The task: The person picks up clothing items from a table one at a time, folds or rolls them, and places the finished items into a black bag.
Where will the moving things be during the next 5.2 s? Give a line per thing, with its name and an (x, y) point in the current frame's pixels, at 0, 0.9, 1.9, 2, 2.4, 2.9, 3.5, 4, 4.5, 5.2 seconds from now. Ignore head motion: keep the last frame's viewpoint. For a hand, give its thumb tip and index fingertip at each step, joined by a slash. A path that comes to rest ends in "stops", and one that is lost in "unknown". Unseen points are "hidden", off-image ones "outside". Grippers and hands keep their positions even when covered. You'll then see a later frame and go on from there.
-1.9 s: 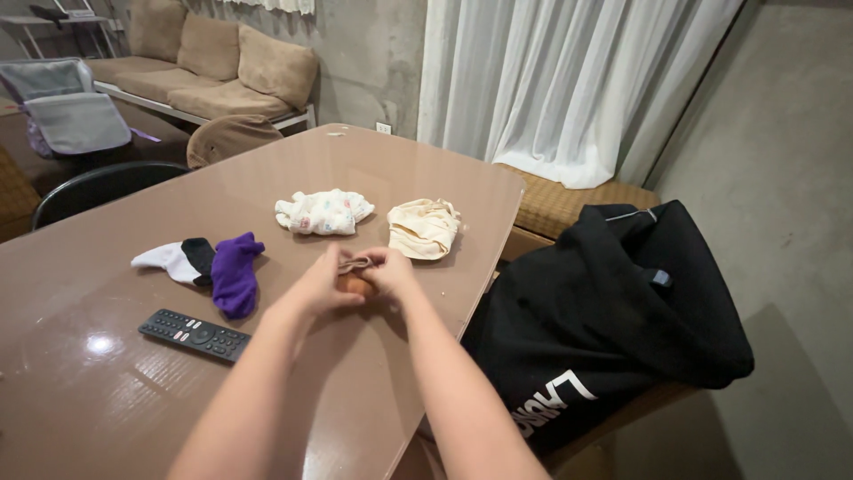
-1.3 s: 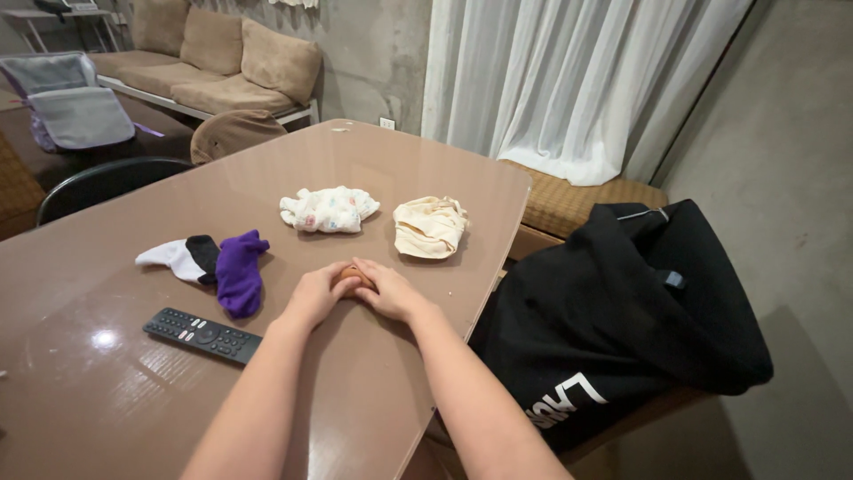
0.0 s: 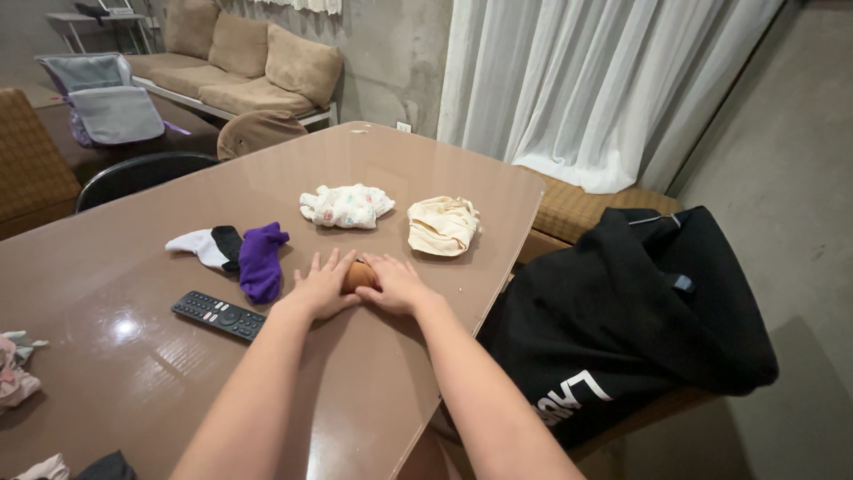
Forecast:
orange-brown rolled garment: (357, 275) (342, 284) (365, 284) stops
light pink underwear: hidden hidden (47, 400) (41, 398) (76, 352) (292, 293) (338, 312) (344, 291) (358, 273) (326, 278)
left hand: (356, 302)/(351, 252) (332, 316)/(316, 250) (41, 395)/(19, 376) (41, 391)/(12, 365) (72, 291)/(53, 282) (260, 189)/(261, 202) (339, 246)/(317, 206) (304, 194)/(327, 202) (284, 237)/(308, 233) (224, 234)/(213, 228)
right hand: (360, 294)/(366, 255) (335, 307)/(345, 243) (44, 389)/(18, 359) (44, 397)/(19, 364) (82, 348)/(90, 302) (299, 251)/(299, 250) (379, 233)/(386, 226) (396, 232)/(404, 224) (430, 223)/(422, 212) (412, 242)/(402, 237)

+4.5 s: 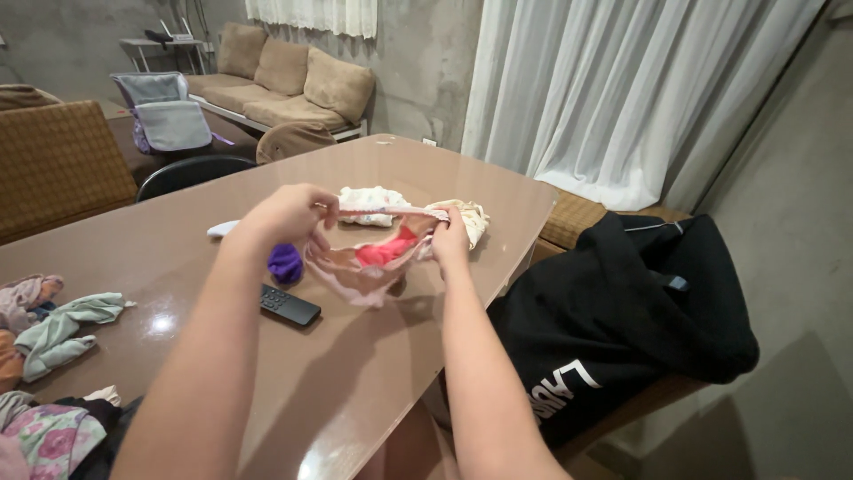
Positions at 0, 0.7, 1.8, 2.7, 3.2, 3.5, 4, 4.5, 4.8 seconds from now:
light pink underwear: (373, 257) (345, 261) (337, 284) (359, 289) (348, 274) (350, 266) (346, 264) (350, 271) (358, 276)
left hand: (311, 218)/(331, 217) (261, 218)/(252, 212) (262, 224)/(262, 227) (357, 211)/(353, 220) (331, 223)/(340, 207) (317, 219)/(317, 202) (332, 215)/(343, 215) (354, 223)/(356, 243) (337, 206)/(364, 220)
right hand: (442, 218)/(436, 208) (423, 231)/(414, 227) (424, 248)/(421, 252) (358, 213)/(347, 224) (348, 249)/(363, 208) (354, 248)/(346, 242) (347, 235)/(349, 203) (356, 217)/(371, 207) (340, 232)/(342, 221)

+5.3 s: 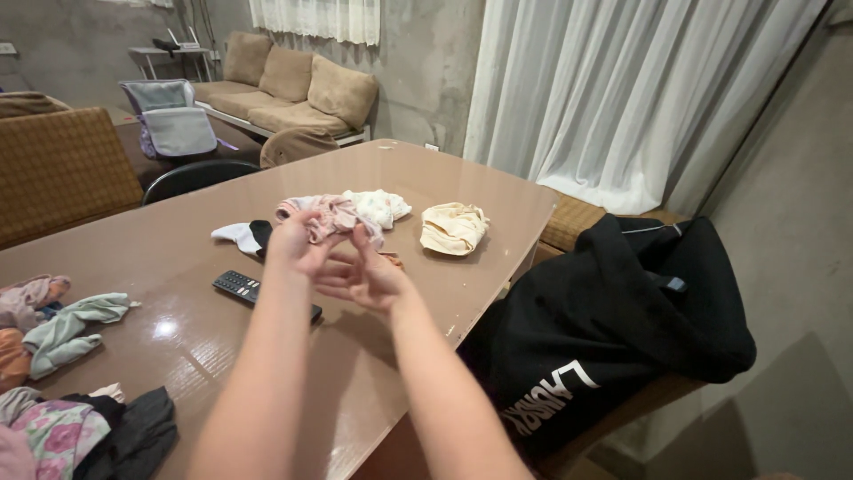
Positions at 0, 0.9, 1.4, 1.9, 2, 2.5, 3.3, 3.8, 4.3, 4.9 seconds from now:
light pink underwear: (327, 219) (336, 247) (334, 270) (342, 269) (343, 269) (353, 267) (367, 287) (363, 286) (377, 287) (377, 287)
pale mint underwear: (69, 331) (69, 331) (69, 331) (69, 331) (69, 331) (69, 331) (69, 331) (69, 331) (69, 331) (52, 303)
left hand: (317, 213)/(335, 205) (335, 238)/(346, 230) (330, 252)/(337, 256) (305, 236)/(337, 245) (309, 225)/(334, 238) (350, 284)/(327, 235) (366, 303)/(359, 284) (358, 290)/(352, 278) (245, 299)/(239, 293) (105, 326)/(86, 320)
right hand: (364, 228)/(315, 253) (355, 244)/(345, 242) (358, 251)/(359, 239) (324, 250)/(320, 242) (330, 255)/(325, 240) (355, 260)/(349, 227) (381, 294)/(380, 288) (371, 287)/(371, 273) (242, 286)/(244, 267) (134, 336)/(116, 326)

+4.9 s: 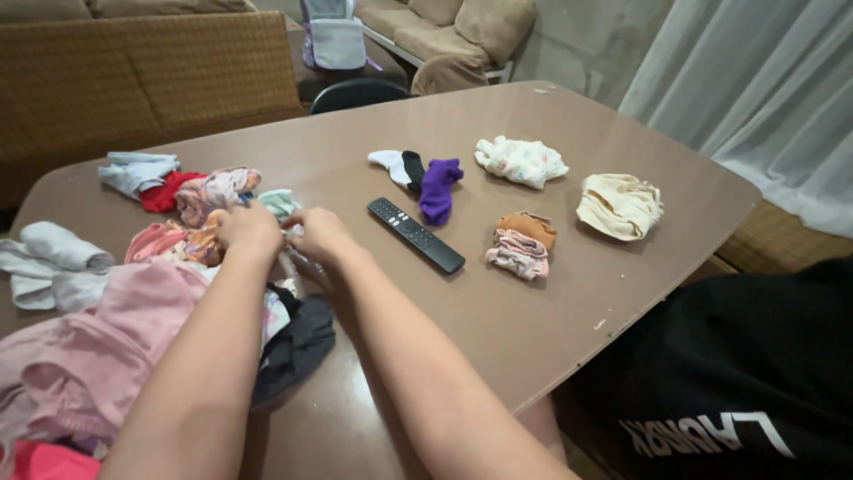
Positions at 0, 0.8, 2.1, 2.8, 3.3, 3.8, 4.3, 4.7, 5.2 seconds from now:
pale mint underwear: (279, 209) (547, 246) (562, 225) (618, 279) (670, 289) (593, 258) (589, 262) (618, 269) (605, 247)
left hand: (273, 223)/(259, 214) (493, 208)/(484, 190) (463, 153)/(476, 154) (499, 184)/(513, 164) (501, 168)/(503, 169) (464, 192)/(463, 169) (476, 182)/(459, 170) (530, 207)/(508, 180) (471, 156)/(476, 146)
right hand: (295, 240)/(283, 227) (506, 188)/(495, 186) (506, 206)/(514, 180) (519, 197)/(509, 196) (531, 186)/(528, 174) (522, 193)/(523, 181) (514, 188)/(521, 195) (529, 156)/(514, 177) (506, 176)/(511, 161)

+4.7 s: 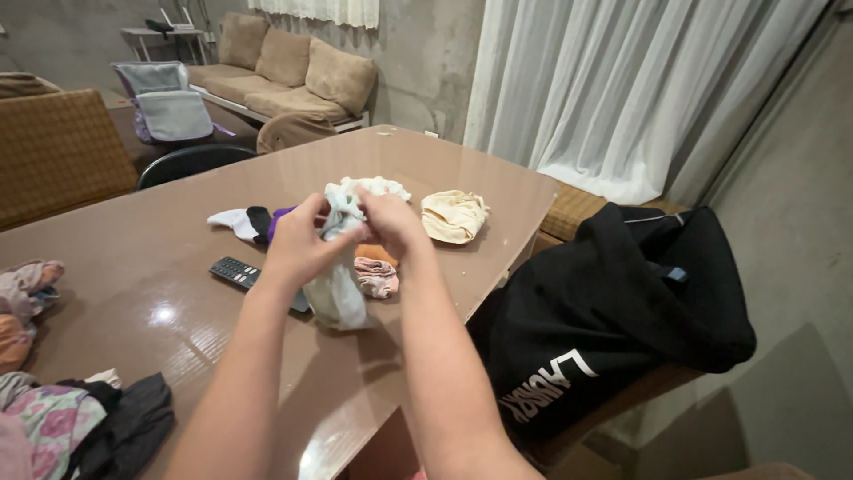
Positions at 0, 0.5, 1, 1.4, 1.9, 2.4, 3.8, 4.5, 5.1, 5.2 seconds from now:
pale mint underwear: (339, 263) (323, 249) (309, 265) (268, 218) (287, 230) (272, 232) (287, 235) (288, 241) (323, 245) (327, 250)
left hand: (357, 232)/(333, 213) (299, 199)/(304, 189) (284, 178)/(292, 188) (243, 199)/(248, 190) (246, 221)/(243, 200) (244, 223)/(249, 205) (266, 224)/(285, 208) (240, 220)/(291, 206) (332, 244)/(326, 226) (333, 249)/(328, 235)
right hand: (356, 188)/(351, 209) (328, 210)/(334, 196) (298, 224)/(288, 201) (308, 214)/(274, 262) (331, 229)/(329, 214) (316, 229)/(304, 239) (310, 238)/(320, 226) (310, 223)/(304, 232) (351, 266)/(364, 221) (350, 283)/(360, 228)

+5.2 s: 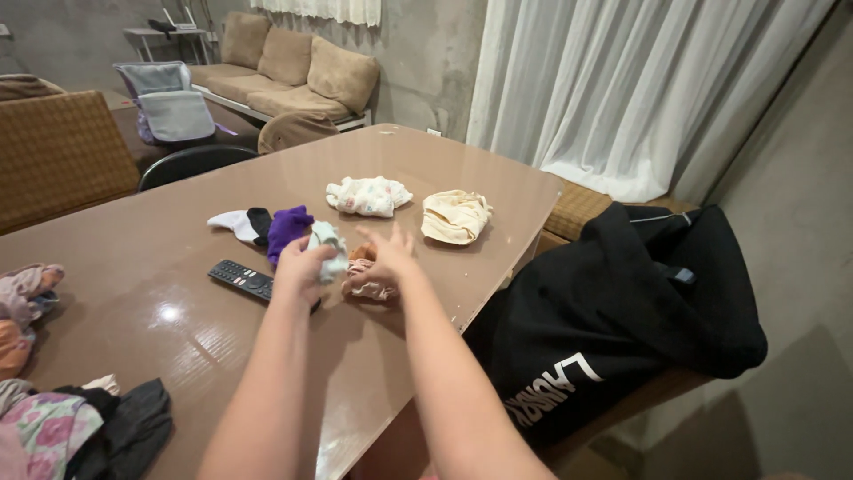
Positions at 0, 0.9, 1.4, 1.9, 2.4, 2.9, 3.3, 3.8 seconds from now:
orange-brown rolled garment: (364, 253) hidden hidden (790, 305) (800, 314) (800, 314) hidden hidden
light pink underwear: (372, 284) (685, 173) (770, 244) (802, 315) hidden hidden hidden hidden
pale mint underwear: (328, 251) (604, 161) (665, 213) (626, 268) hidden hidden hidden hidden
left hand: (334, 250)/(329, 235) (614, 163)/(603, 144) (680, 213)/(660, 200) (646, 254)/(625, 248) (588, 199)/(596, 183) (329, 230)/(331, 204) (143, 273)/(144, 249) (43, 351)/(13, 322)
right hand: (351, 284)/(362, 228) (620, 186)/(642, 157) (686, 239)/(704, 230) (706, 285)/(718, 259) (668, 233)/(665, 209) (362, 215)/(347, 166) (165, 262)/(133, 206) (74, 342)/(26, 307)

